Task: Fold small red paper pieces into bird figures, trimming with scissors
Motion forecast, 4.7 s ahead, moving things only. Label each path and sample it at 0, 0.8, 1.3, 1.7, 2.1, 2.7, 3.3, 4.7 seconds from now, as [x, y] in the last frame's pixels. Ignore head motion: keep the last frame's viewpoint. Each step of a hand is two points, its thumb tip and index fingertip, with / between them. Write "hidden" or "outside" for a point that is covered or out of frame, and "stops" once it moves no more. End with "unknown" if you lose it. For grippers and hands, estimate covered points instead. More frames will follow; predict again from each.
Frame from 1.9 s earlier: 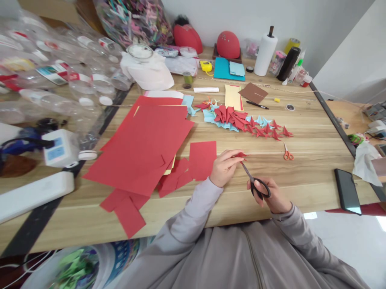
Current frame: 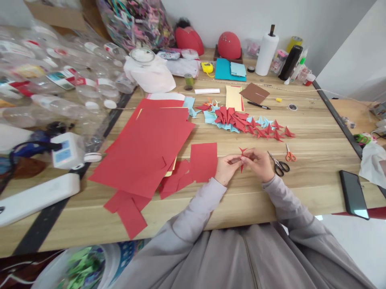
right hand: [242, 159]/[243, 156] [245, 154]/[244, 156] [243, 158]/[242, 156] [244, 157]/[242, 157] [244, 157]/[245, 158] [245, 155]/[246, 158] [243, 160]/[244, 161] [245, 163]/[240, 163]

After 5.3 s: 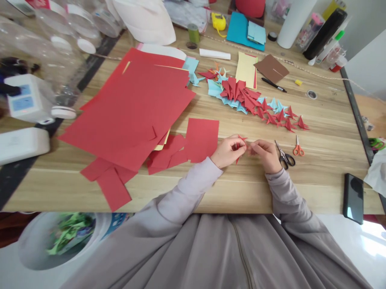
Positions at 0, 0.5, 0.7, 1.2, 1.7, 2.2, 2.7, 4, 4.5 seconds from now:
left hand: [246, 147]/[245, 152] [247, 149]/[244, 156] [247, 150]/[244, 157] [248, 151]/[244, 157] [247, 151]/[243, 158] [248, 150]/[244, 156] [247, 151]/[245, 156] [245, 144]/[248, 143] [247, 148]/[252, 142]
right hand: [250, 144]/[249, 151] [248, 148]/[249, 153] [247, 149]/[248, 153] [248, 151]/[249, 156] [247, 152]/[250, 157] [248, 151]/[250, 155] [248, 150]/[249, 154] [254, 142]/[251, 144] [250, 144]/[248, 147]

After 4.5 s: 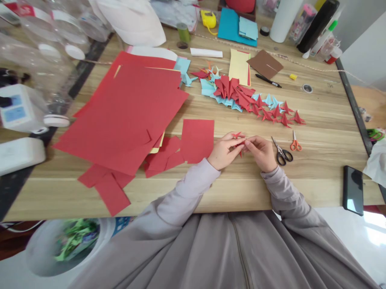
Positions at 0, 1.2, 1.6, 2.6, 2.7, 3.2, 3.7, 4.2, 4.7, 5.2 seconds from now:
small red paper bird: [240, 141] [242, 140] [246, 143] [250, 145] [250, 146] [252, 144] [251, 146] [240, 141] stops
left hand: [243, 145]/[248, 140] [241, 139]/[241, 136] [245, 142]/[245, 139] [243, 138]/[244, 131] [243, 138]/[244, 132] [242, 141]/[248, 134] [252, 154]/[257, 147] [245, 145]/[248, 139] [246, 147]/[244, 143] [245, 144]/[242, 142]
right hand: [245, 142]/[245, 145] [250, 137]/[251, 139] [252, 135]/[250, 137] [257, 133]/[254, 139] [257, 134]/[253, 139] [258, 132]/[254, 137] [255, 134]/[251, 138] [242, 147]/[242, 146] [244, 144]/[244, 147] [244, 145]/[244, 144]

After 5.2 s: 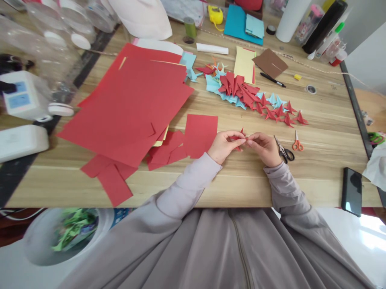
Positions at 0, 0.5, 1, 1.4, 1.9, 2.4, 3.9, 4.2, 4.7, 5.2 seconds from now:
left hand: [248, 141]/[245, 139] [249, 141]/[246, 140] [247, 143]/[248, 141] [247, 142]/[249, 142] [247, 141]/[249, 141] [247, 141]/[249, 141] [246, 142]/[250, 144] [244, 142]/[249, 143] [249, 142]/[249, 141] [248, 146]/[245, 128]

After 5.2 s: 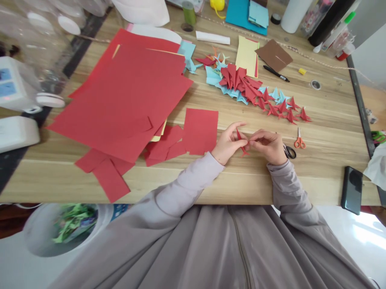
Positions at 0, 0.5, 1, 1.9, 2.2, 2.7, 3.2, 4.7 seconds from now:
right hand: [249, 143]/[250, 142] [248, 145]/[248, 143] [247, 146]/[247, 145] [246, 144]/[248, 143] [246, 143]/[249, 141] [248, 142]/[247, 141] [246, 142]/[246, 142] [246, 141]/[249, 131]

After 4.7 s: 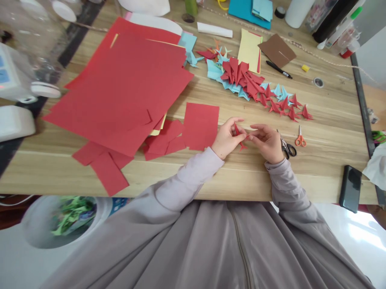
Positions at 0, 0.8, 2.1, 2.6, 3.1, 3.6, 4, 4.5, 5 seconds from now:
small red paper bird: [240, 134] [240, 133] [242, 134] [243, 136] [244, 140] [247, 138] [249, 139] [249, 136] [251, 132]
left hand: [247, 136]/[245, 121] [249, 133]/[246, 118] [249, 131]/[243, 120] [251, 133]/[245, 123] [252, 134]/[246, 129] [248, 133]/[246, 125] [253, 135]/[249, 129] [247, 132]/[246, 123] [255, 136]/[256, 127]
right hand: [247, 137]/[250, 128] [246, 135]/[248, 137] [251, 132]/[251, 134] [251, 133]/[251, 136] [251, 136]/[248, 138] [254, 134]/[252, 137] [254, 135]/[254, 140] [256, 134]/[256, 138] [258, 131]/[259, 136]

